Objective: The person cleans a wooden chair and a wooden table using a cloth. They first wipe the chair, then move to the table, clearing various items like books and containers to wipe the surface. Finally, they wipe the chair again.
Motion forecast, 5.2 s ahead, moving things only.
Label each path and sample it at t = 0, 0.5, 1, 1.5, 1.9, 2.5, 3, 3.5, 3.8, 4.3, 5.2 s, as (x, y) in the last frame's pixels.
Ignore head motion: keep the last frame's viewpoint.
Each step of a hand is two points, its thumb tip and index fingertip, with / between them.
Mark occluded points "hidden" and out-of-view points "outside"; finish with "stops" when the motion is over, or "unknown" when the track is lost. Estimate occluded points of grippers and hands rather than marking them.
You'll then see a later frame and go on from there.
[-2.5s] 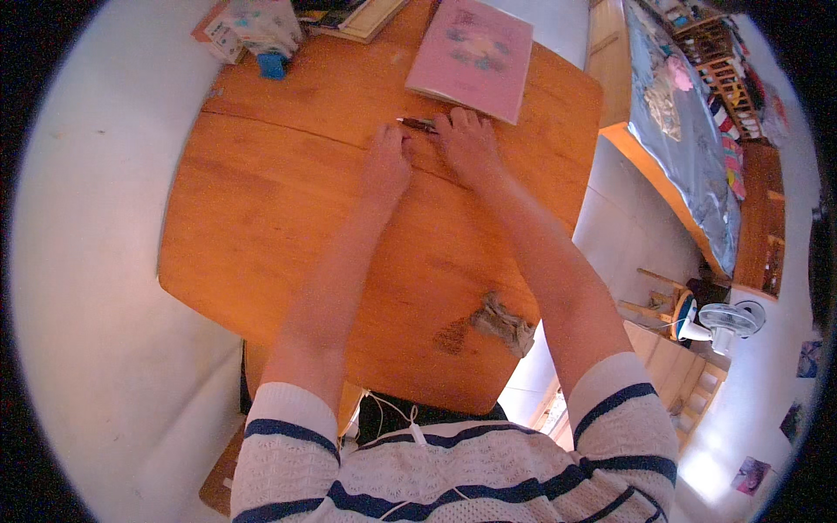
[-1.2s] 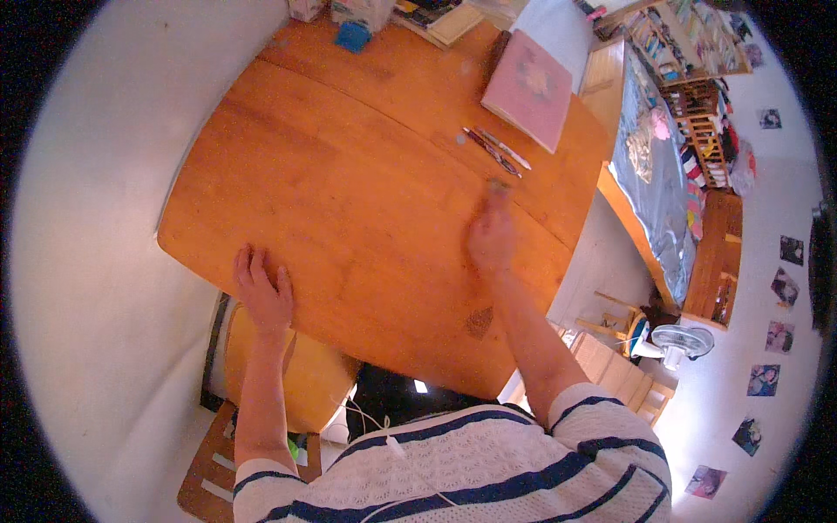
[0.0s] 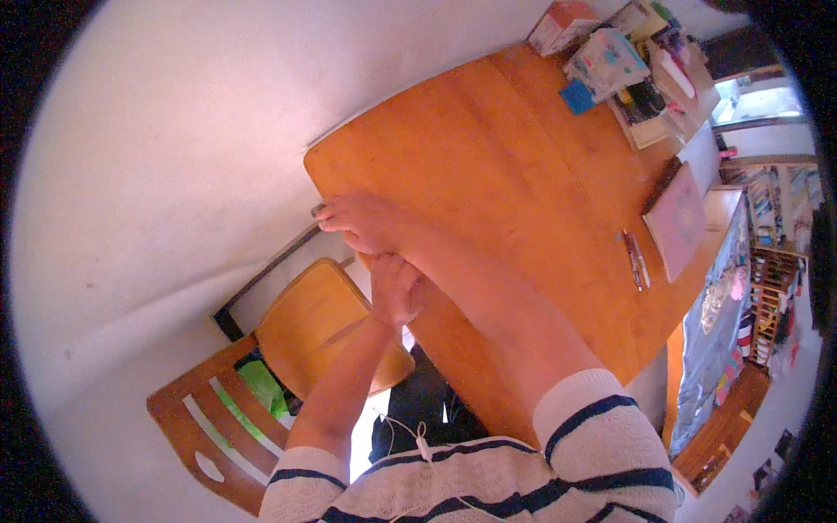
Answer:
gray-brown cleaning cloth: (318, 211) (491, 100) (310, 187) (498, 390) (610, 307) (439, 100) (485, 389) (608, 355) (578, 262) (498, 127) (561, 417)
left hand: (418, 280)/(419, 262) (391, 256)/(357, 240) (371, 258)/(349, 241) (413, 313)/(391, 295) (424, 325)/(409, 316) (441, 345)/(427, 333) (413, 332)/(395, 320) (475, 392)/(446, 386) (477, 397)/(450, 392) (479, 404)/(455, 401) (494, 426)/(474, 422)
right hand: (350, 224)/(328, 220) (486, 130)/(486, 106) (336, 212)/(316, 205) (503, 406)/(495, 391) (588, 326)/(608, 305) (445, 121)/(442, 102) (494, 398)/(481, 390) (596, 364)/(604, 349) (569, 276)/(573, 253) (492, 144)/(482, 121) (575, 409)/(561, 412)

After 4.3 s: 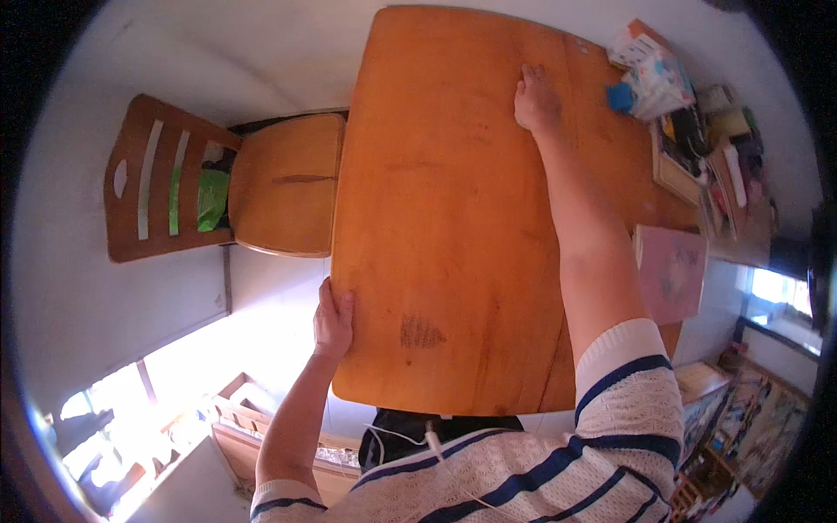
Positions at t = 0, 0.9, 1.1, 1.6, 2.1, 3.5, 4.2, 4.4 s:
gray-brown cleaning cloth: (532, 71) (417, 369) (447, 280) (481, 38) (321, 237) (345, 397) (425, 197) (474, 85)
left hand: (348, 293)/(331, 277) (344, 332)/(332, 317) (345, 338)/(334, 328) (343, 352)/(329, 341) (337, 340)/(329, 331) (308, 367)/(318, 344) (344, 351)/(331, 341) (342, 353)/(330, 343)
right hand: (521, 85)/(525, 67) (437, 389)/(419, 373) (459, 302)/(443, 282) (478, 46)/(478, 30) (337, 248)/(326, 234) (373, 409)/(358, 404) (443, 219)/(428, 200) (466, 105)/(466, 85)

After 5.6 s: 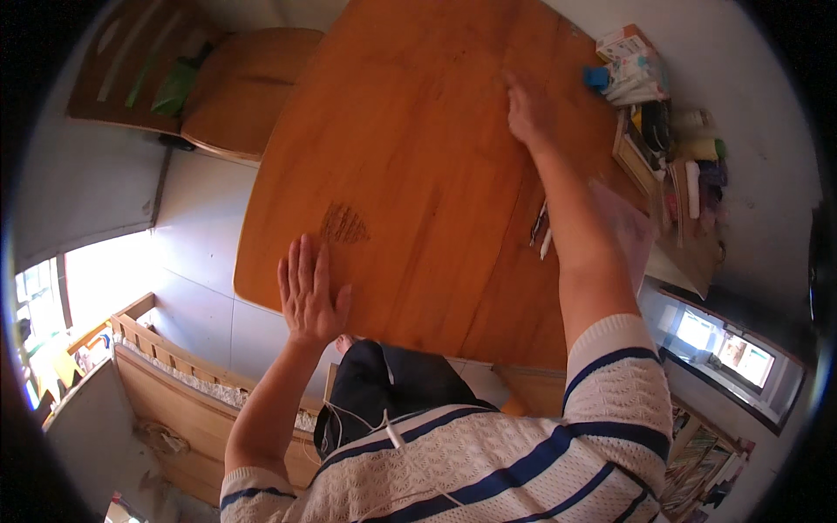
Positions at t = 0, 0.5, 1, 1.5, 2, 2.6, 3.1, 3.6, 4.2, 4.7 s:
gray-brown cleaning cloth: (511, 78) (511, 95) (463, 306) (427, 400) (411, 406) (580, 320) (284, 255) (398, 279) (608, 326) (570, 353)
left hand: (344, 284)/(321, 244) (343, 280)/(321, 242) (351, 268)/(328, 233) (407, 405)/(415, 382) (393, 408)/(399, 395) (360, 374)/(363, 363) (311, 388)/(313, 377) (317, 391)/(321, 379) (424, 338)/(423, 326) (394, 351)/(393, 339)
right hand: (512, 91)/(505, 73) (503, 113)/(512, 92) (456, 325)/(463, 308) (442, 405)/(424, 379) (429, 411)/(428, 389) (530, 339)/(559, 319) (287, 301)/(270, 281) (385, 322)/(376, 302) (593, 330)/(606, 317) (578, 345)/(577, 343)

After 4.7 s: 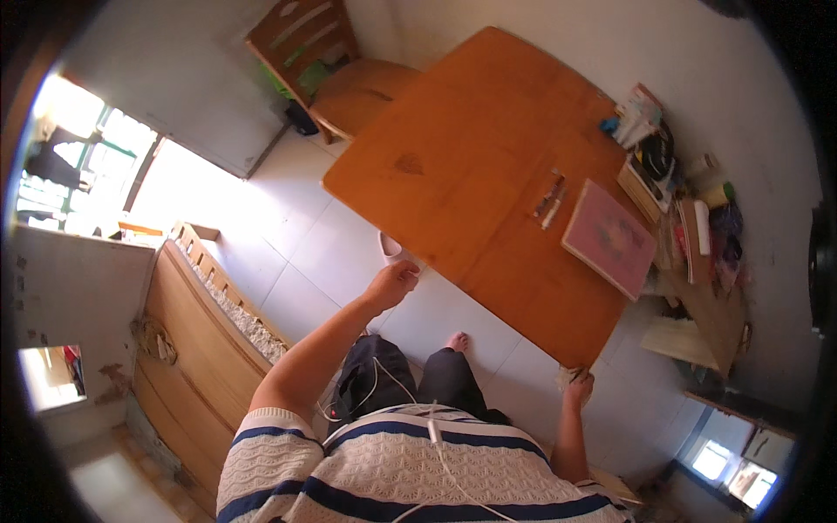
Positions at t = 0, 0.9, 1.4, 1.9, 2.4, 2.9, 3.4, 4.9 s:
gray-brown cleaning cloth: (572, 377) (302, 156) (287, 49) (257, 40) outside outside (367, 42) (267, 38)
left hand: (413, 277)/(415, 273) (222, 199)/(229, 193) (237, 95)/(241, 91) (280, 67)/(282, 55) (269, 65)/(274, 58) (293, 11)/(296, 14) (293, 8)/(296, 13) outside/(301, 8)
right hand: (580, 366)/(581, 370) (312, 144)/(312, 142) (291, 38)/(299, 41) (258, 47)/(256, 43) outside outside (366, 42)/(368, 45) (258, 47)/(261, 39)

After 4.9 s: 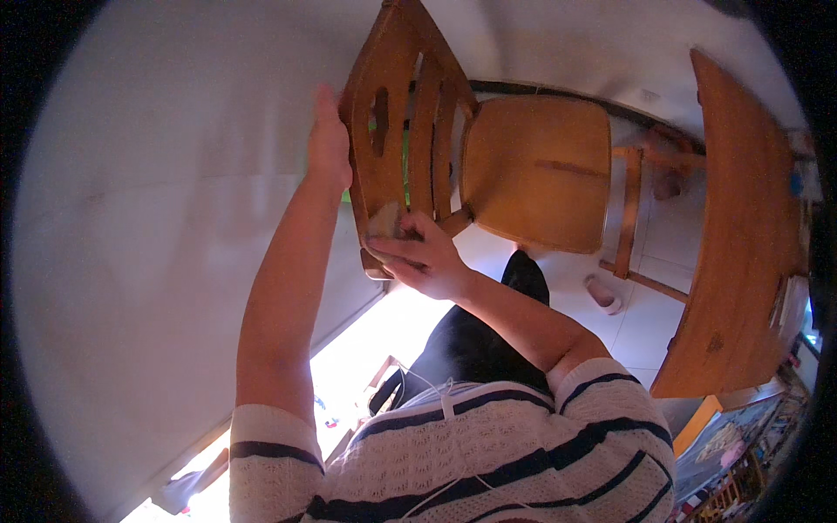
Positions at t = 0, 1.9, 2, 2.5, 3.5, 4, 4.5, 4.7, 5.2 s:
gray-brown cleaning cloth: (385, 228) (415, 205) (409, 190) (420, 178) (434, 201) (457, 125) (471, 141) (470, 96) (593, 115)
left hand: (320, 91)/(358, 95) (336, 96)/(356, 105) (334, 95)/(354, 104) (337, 96)/(354, 100) (333, 97)/(354, 100) (331, 113)/(347, 116) (320, 133)/(343, 136) (321, 133)/(341, 138) (315, 142)/(335, 150)
right hand: (393, 261)/(379, 241) (427, 212)/(409, 199) (424, 201)/(408, 187) (425, 201)/(426, 184) (444, 223)/(429, 213) (439, 148)/(449, 133) (466, 148)/(463, 143) (463, 111)/(467, 106) (565, 127)/(570, 115)

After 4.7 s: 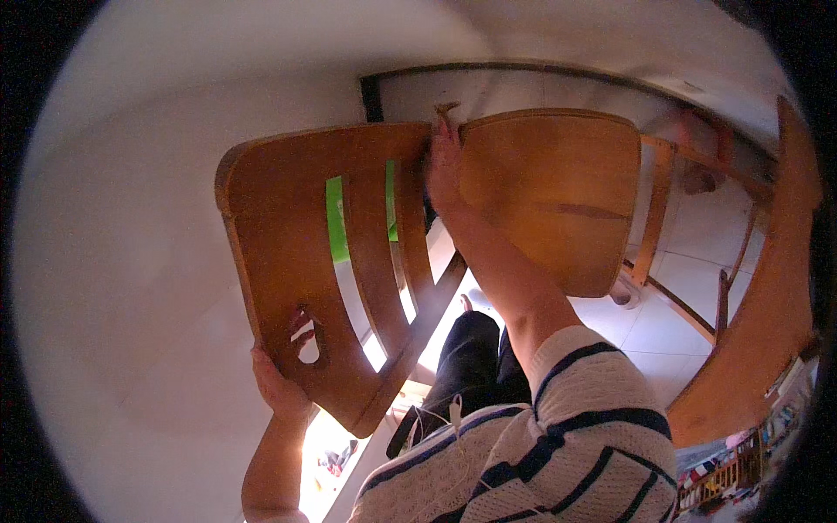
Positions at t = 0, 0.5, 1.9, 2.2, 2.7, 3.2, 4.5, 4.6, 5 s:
gray-brown cleaning cloth: (445, 112) (619, 109) (461, 172) (473, 220) (470, 150) (485, 175) (636, 177) (641, 188) (602, 262)
left hand: (252, 350)/(277, 307) (252, 362)/(278, 317) (259, 363)/(287, 317) (256, 363)/(288, 317) (259, 367)/(285, 320) (250, 360)/(281, 315) (235, 348)/(261, 309) (235, 347)/(262, 308) (231, 339)/(256, 294)
right hand: (436, 140)/(443, 124) (581, 126)/(587, 107) (469, 198)/(460, 182) (457, 243)/(447, 227) (465, 170)/(453, 157) (497, 193)/(480, 182) (629, 165)/(647, 155) (625, 189)/(642, 177) (559, 246)/(576, 235)

